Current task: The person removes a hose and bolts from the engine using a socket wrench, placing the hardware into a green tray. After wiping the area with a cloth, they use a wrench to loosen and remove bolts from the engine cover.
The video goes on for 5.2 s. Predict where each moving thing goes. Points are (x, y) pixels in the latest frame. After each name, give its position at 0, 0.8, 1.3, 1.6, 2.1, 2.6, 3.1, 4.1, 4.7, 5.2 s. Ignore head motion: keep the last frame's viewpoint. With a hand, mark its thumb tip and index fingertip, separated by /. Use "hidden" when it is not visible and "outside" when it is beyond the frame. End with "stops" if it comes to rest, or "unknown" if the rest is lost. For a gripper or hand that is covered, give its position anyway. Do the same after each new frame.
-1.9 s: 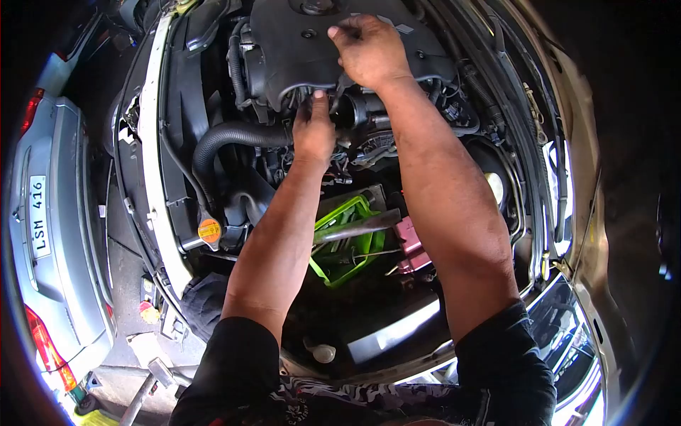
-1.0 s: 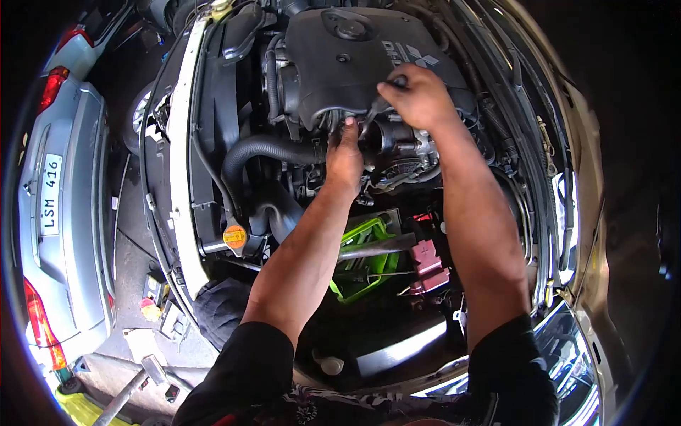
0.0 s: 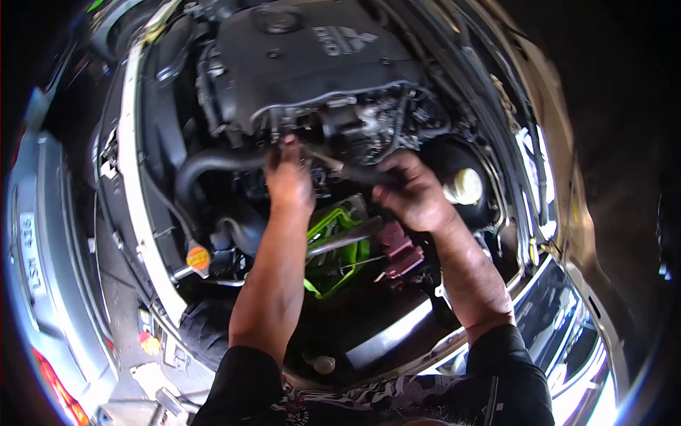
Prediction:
ratchet socket wrench with black grip: (346, 170) (404, 257) (406, 251) (401, 257) (407, 259) (406, 255) (405, 256) (488, 140) stops
left hand: (290, 136)/(292, 134) (312, 95)/(323, 110) (321, 97)/(323, 110) (323, 99)/(324, 110) (320, 94)/(322, 107) (319, 95)/(322, 108) (317, 95)/(314, 111) (310, 93)/(311, 105) (315, 94)/(326, 98) (321, 148)/(311, 136)
right hand: (376, 195)/(378, 171) (426, 290)/(428, 256) (426, 286)/(427, 251) (421, 292)/(422, 256) (428, 295)/(427, 260) (429, 290)/(427, 256) (428, 289)/(427, 256) (494, 163)/(505, 148) (494, 152)/(501, 140) (494, 150)/(503, 139)

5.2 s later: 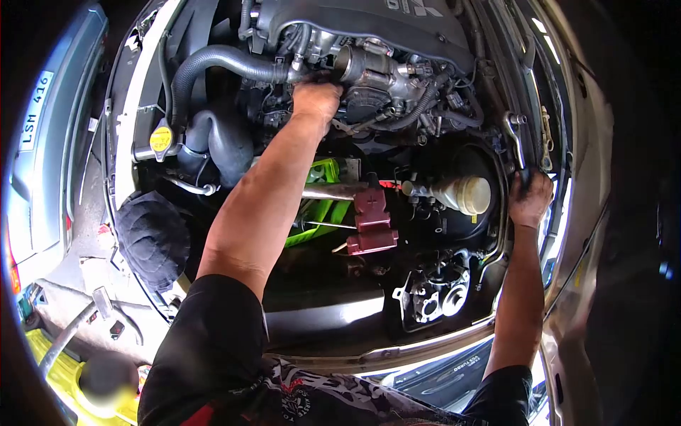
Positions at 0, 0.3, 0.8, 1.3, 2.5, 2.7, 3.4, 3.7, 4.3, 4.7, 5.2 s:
ratchet socket wrench with black grip: (520, 158) (520, 158) (512, 147) (360, 79) (347, 52) (334, 111) (352, 54) (346, 49) (336, 39) (337, 99) (371, 39)
left hand: (339, 89)/(335, 75) (339, 89)/(334, 74) (335, 82)/(335, 75) (310, 83)/(318, 71) (324, 82)/(323, 77) (323, 81)/(324, 76) (323, 80)/(329, 76) (323, 80)/(329, 79) (323, 78)/(331, 73) (322, 77)/(328, 75) (309, 84)/(321, 80)
right hand: (518, 174)/(532, 168) (519, 176)/(532, 168) (508, 171)/(522, 158) (359, 71)/(366, 64) (327, 39)/(344, 32) (336, 141)/(328, 122) (339, 40)/(355, 41) (355, 10)/(368, 22) (341, 13)/(364, 1) (312, 108)/(315, 79) (395, 32)/(400, 14)

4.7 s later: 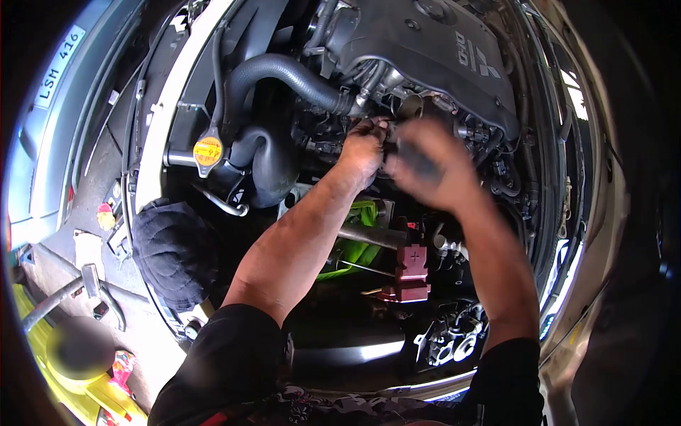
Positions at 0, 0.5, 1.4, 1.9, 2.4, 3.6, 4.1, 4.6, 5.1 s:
ratchet socket wrench with black grip: (404, 152) (473, 119) (488, 319) (466, 331) (459, 335) (455, 337) (457, 337) (457, 330) (455, 325)
small silver spanner: hidden hidden hidden hidden hidden hidden (354, 233) (379, 130) (389, 129)
long metal pipe: (369, 234) (369, 234) (369, 234) (369, 234) (369, 234) (357, 205) (372, 214) stops
left hand: (386, 121)/(390, 118) (372, 125)/(382, 121) (397, 132)/(393, 101) (359, 174)/(352, 151) (314, 263)/(317, 255) (299, 253)/(301, 245) (350, 246)/(352, 228) (381, 127)/(377, 115) (392, 130)/(383, 115)
right hand: (391, 164)/(400, 135) (501, 126)/(502, 102) (479, 338)/(496, 329) (459, 350)/(479, 342) (452, 346)/(468, 343) (446, 351)/(466, 345) (447, 354)/(467, 345) (448, 349)/(467, 340) (446, 346)/(463, 335)

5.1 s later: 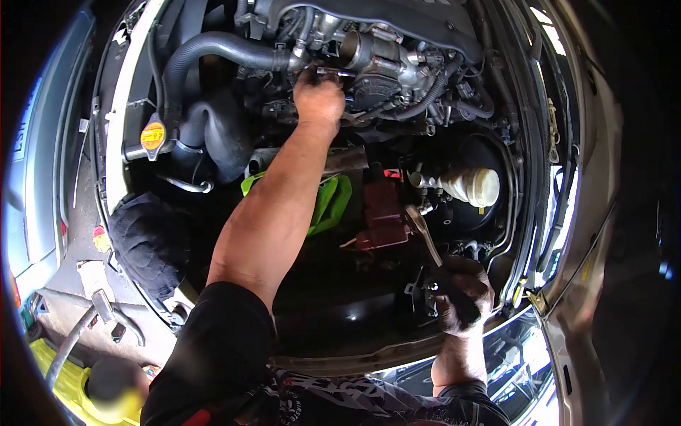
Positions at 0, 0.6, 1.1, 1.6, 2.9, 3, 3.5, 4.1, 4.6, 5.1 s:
left hand: (335, 71)/(324, 60) (332, 62)/(313, 54) (330, 64)/(324, 56) (331, 71)/(321, 54) (330, 66)/(312, 52) (328, 64)/(315, 50) (331, 68)/(313, 55) (334, 64)/(310, 55) (330, 68)/(308, 53) (340, 67)/(317, 53)
right hand: (434, 292)/(451, 277) (439, 293)/(456, 278) (444, 297)/(455, 281) (444, 303)/(460, 289) (442, 303)/(459, 291) (443, 304)/(459, 291) (441, 304)/(459, 291) stops

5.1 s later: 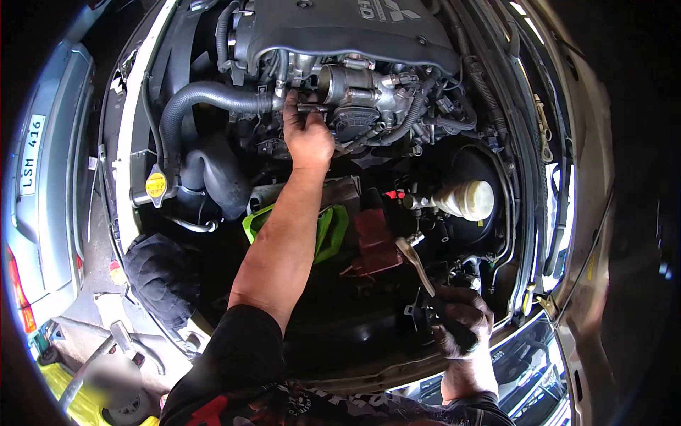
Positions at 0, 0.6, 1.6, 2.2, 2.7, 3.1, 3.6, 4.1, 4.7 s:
small silver spanner: (311, 108) (308, 107) (299, 109) (292, 116) (310, 224) (289, 124) (308, 78) (306, 79) hidden
left hand: (319, 103)/(297, 91) (316, 101)/(302, 98) (325, 113)/(328, 107) (288, 114)/(289, 112) (301, 254)/(302, 248) (287, 109)/(281, 103) (309, 74)/(300, 69) (308, 75)/(304, 75) (310, 67)/(309, 71)

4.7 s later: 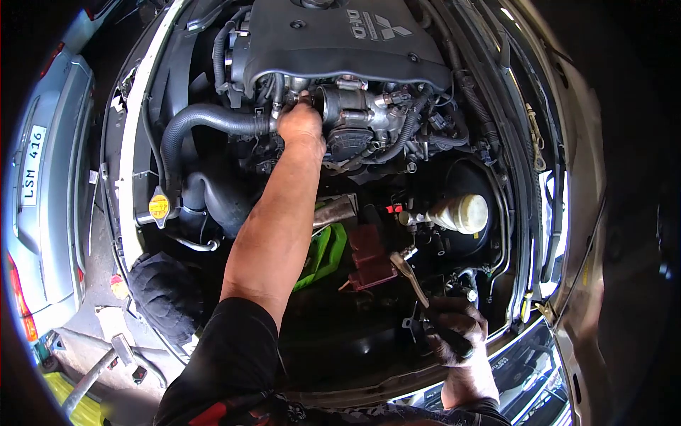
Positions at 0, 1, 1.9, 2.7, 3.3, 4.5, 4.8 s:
left hand: (305, 89)/(304, 92) (305, 88)/(314, 88) (308, 85)/(319, 86) (313, 104)/(317, 103) (316, 100)/(322, 104) (323, 66)/(327, 84) (331, 64)/(329, 83)

